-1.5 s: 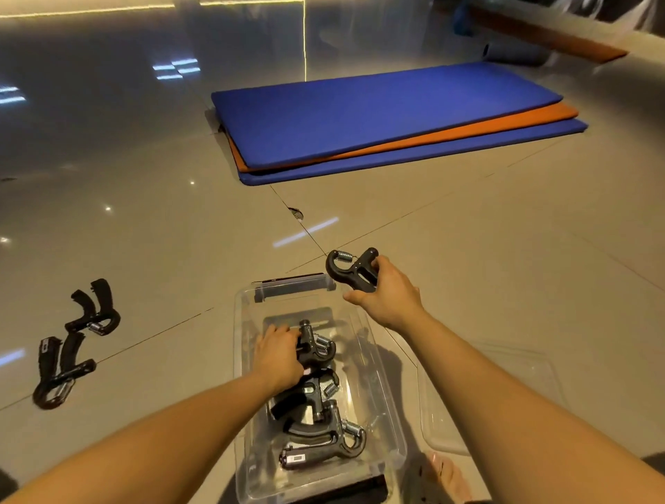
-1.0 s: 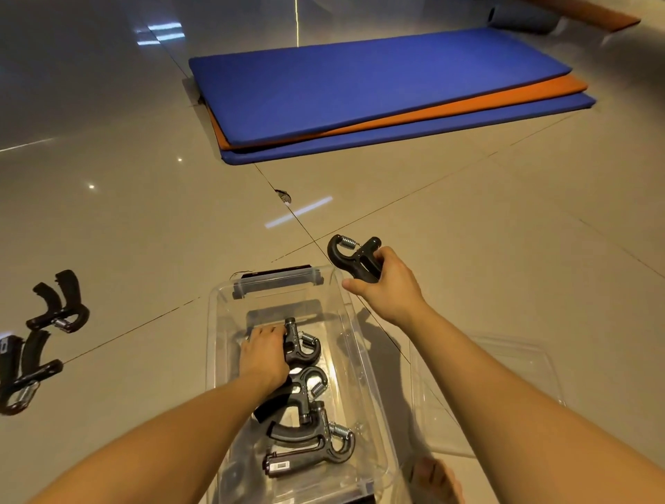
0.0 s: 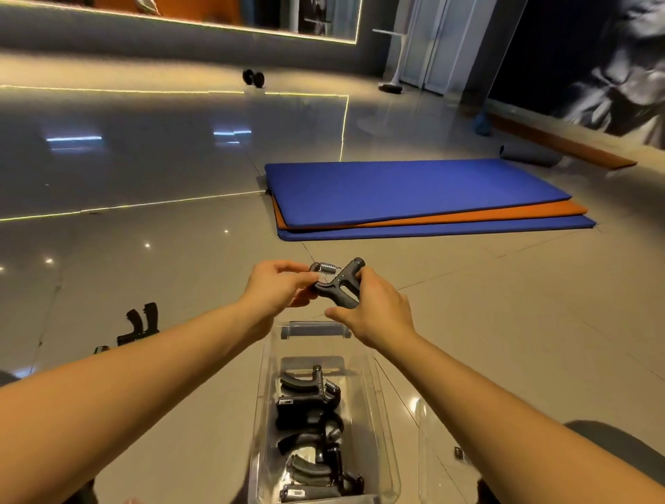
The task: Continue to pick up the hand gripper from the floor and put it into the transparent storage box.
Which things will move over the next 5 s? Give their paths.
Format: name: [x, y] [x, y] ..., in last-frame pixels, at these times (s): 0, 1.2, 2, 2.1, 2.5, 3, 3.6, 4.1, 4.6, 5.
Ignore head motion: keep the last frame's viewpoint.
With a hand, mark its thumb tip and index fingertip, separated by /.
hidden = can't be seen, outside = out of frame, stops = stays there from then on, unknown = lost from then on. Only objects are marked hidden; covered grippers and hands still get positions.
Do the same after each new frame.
black hand gripper: [339, 283] [331, 323] [323, 425] [323, 427] [322, 427] [321, 431] [323, 432] [312, 430] stops
left hand: [316, 273]/[312, 269] [331, 338]/[324, 301] [315, 441]/[314, 407] [319, 442]/[313, 408] [314, 435]/[313, 401] [319, 438]/[313, 402] [329, 423]/[317, 390] [200, 303]/[196, 293] [69, 340]/[65, 332] [108, 351]/[88, 344]
right hand: [323, 307]/[350, 279] [356, 310]/[353, 320] [375, 380]/[372, 346] [375, 381]/[373, 346] [374, 381]/[374, 344] [374, 382]/[373, 344] [369, 383]/[372, 345] [263, 327]/[274, 301] [138, 327]/[150, 312] [143, 330]/[161, 320]

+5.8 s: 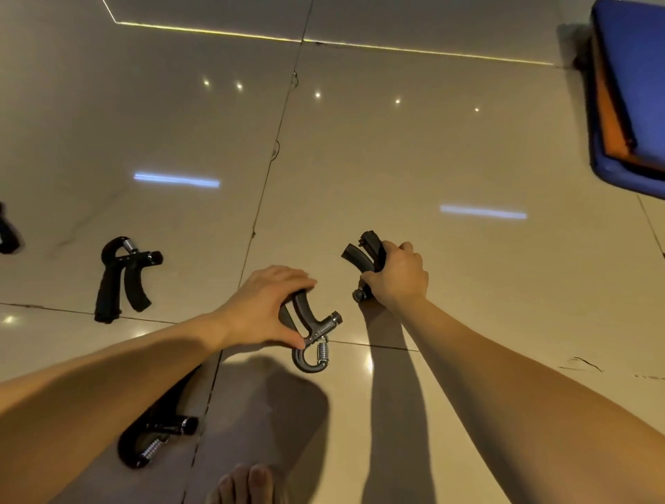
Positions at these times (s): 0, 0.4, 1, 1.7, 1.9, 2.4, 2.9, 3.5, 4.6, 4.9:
black hand gripper: [309, 329] [304, 340] [436, 398] outside outside outside outside outside outside outside
black hand gripper: [367, 265] [385, 290] [624, 338] outside outside outside outside outside outside outside
left hand: [310, 342]/[311, 282] [286, 355]/[303, 308] [411, 428]/[411, 355] outside outside outside outside outside outside outside
right hand: [368, 274]/[382, 251] [387, 300]/[397, 279] [604, 354]/[638, 288] outside outside outside outside outside outside outside

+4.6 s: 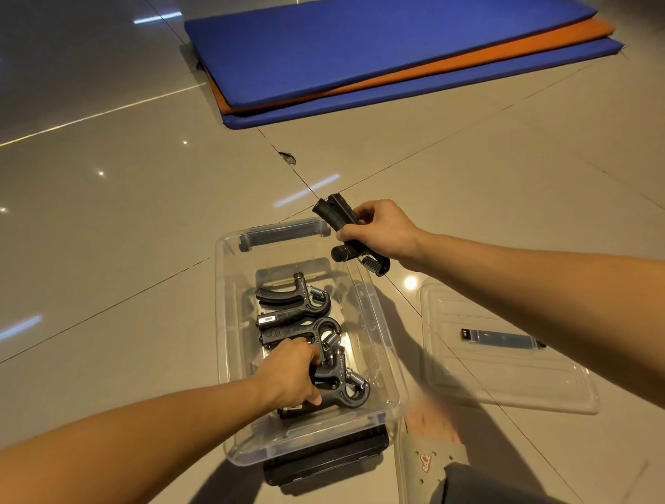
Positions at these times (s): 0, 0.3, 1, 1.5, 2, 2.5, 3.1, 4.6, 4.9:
black hand gripper: [351, 235] [351, 235] [342, 239] [290, 281] [292, 317] [315, 337] [311, 337] hidden hidden
left hand: [323, 398]/[320, 360] [320, 397]/[317, 361] [302, 283]/[295, 274] [281, 301]/[287, 249] [275, 331]/[264, 308] [300, 354]/[288, 328] [281, 354]/[280, 332] outside outside
right hand: [338, 236]/[346, 226] [337, 236]/[346, 226] [332, 246]/[335, 226] [293, 292]/[278, 252] [314, 274]/[312, 266] [346, 248]/[346, 215] [344, 249]/[345, 213] outside outside

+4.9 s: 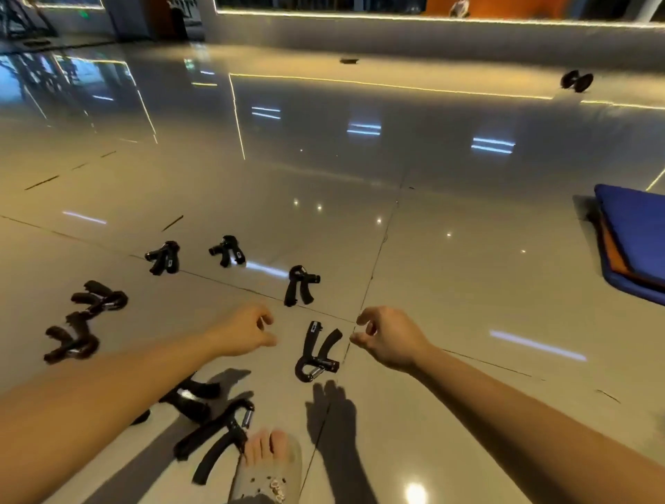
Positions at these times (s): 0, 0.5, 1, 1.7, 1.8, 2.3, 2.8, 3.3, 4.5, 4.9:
black hand gripper: [317, 353] [319, 347] [329, 331] [382, 337] [410, 334] outside outside outside outside outside
black hand gripper: [300, 285] [300, 285] [300, 285] [332, 290] [351, 284] [539, 303] outside outside outside outside
left hand: [279, 340]/[274, 323] [307, 359]/[306, 352] [313, 301]/[304, 298] [333, 303]/[321, 286] [351, 300]/[341, 279] [526, 329]/[525, 288] outside outside outside outside
right hand: [347, 333]/[355, 320] [330, 348]/[320, 319] [337, 339]/[340, 319] [390, 349]/[400, 335] [419, 348]/[428, 331] outside outside outside outside outside

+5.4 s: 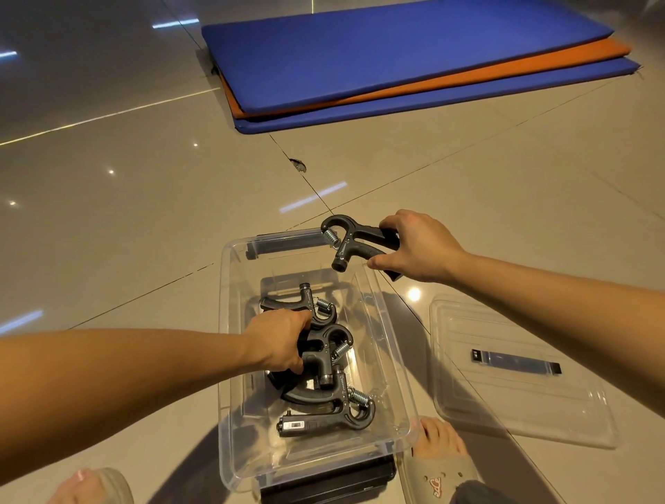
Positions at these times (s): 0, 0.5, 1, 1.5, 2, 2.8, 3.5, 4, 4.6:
black hand gripper: [357, 243] [356, 242] [332, 238] [323, 229] [315, 254] [311, 281] [313, 298] [310, 305] [299, 311]
left hand: [302, 367]/[305, 332] [310, 364]/[308, 314] [319, 224]/[314, 239] [311, 213]/[317, 213] [325, 212]/[327, 194] [303, 307]/[298, 272] [302, 317]/[299, 292] [302, 319]/[297, 295] [285, 274]/[283, 264]
right hand: [365, 258]/[381, 238] [365, 259]/[379, 237] [338, 258]/[356, 230] [322, 250]/[350, 231] [351, 220]/[346, 225] [366, 260]/[366, 253] [364, 281]/[366, 245] [364, 281]/[366, 245] [363, 263]/[365, 237]

